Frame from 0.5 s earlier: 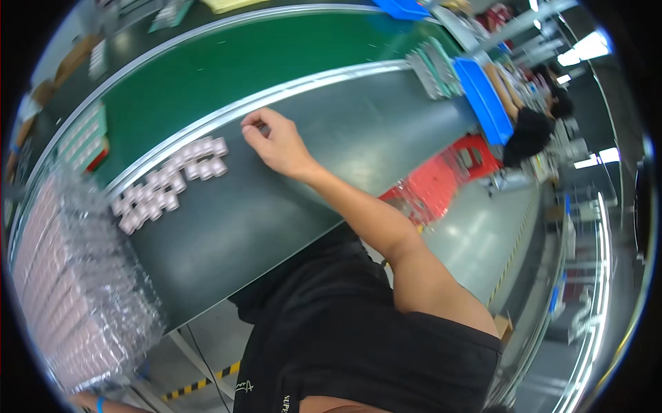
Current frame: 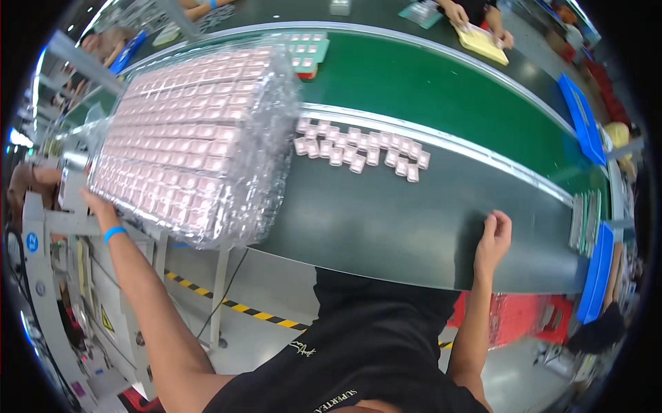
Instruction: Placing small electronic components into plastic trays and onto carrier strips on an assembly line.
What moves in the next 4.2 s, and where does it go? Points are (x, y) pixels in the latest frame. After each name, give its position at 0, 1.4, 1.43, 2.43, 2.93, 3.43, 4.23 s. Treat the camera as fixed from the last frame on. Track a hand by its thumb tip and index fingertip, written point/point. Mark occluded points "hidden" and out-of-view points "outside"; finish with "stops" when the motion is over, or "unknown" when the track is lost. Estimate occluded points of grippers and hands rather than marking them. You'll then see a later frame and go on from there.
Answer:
clear plastic compartment tray: (514, 317) (486, 272) (490, 275) (495, 221) (376, 163) (384, 169) (378, 172)
small pink component: (424, 160) (424, 160) (424, 160) (424, 160) (424, 160) (424, 160) (273, 96)
left hand: (93, 177)/(102, 166) (266, 176)/(276, 164) (266, 176)/(277, 165) (268, 182)/(277, 168) (273, 187)/(278, 160) (283, 182)/(282, 172) (257, 124)/(256, 113)
right hand: (494, 219)/(494, 215) (456, 309)/(463, 309) (466, 318)/(470, 318) (380, 223)/(399, 234) (283, 179)/(288, 164) (334, 167)/(339, 148) (280, 97)/(273, 81)

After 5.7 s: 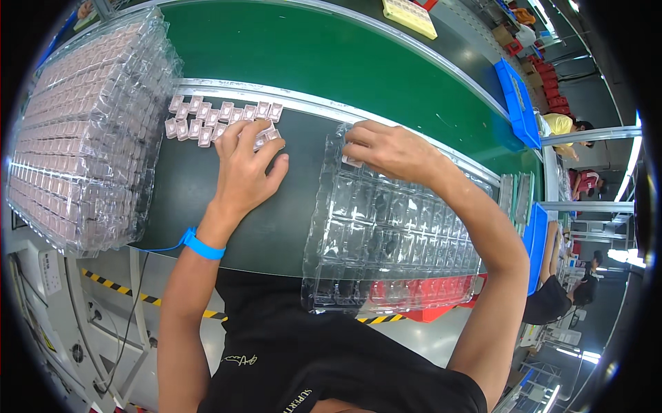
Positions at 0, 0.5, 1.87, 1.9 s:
small pink component: (272, 135) (278, 137) (277, 151) (276, 156)
left hand: (280, 157)/(279, 146) (283, 159)/(286, 151) (259, 160)/(258, 157) (260, 160)/(259, 156)
right hand: (366, 158)/(353, 150) (372, 145)/(362, 131) (304, 149)/(297, 140) (302, 152)/(293, 144)

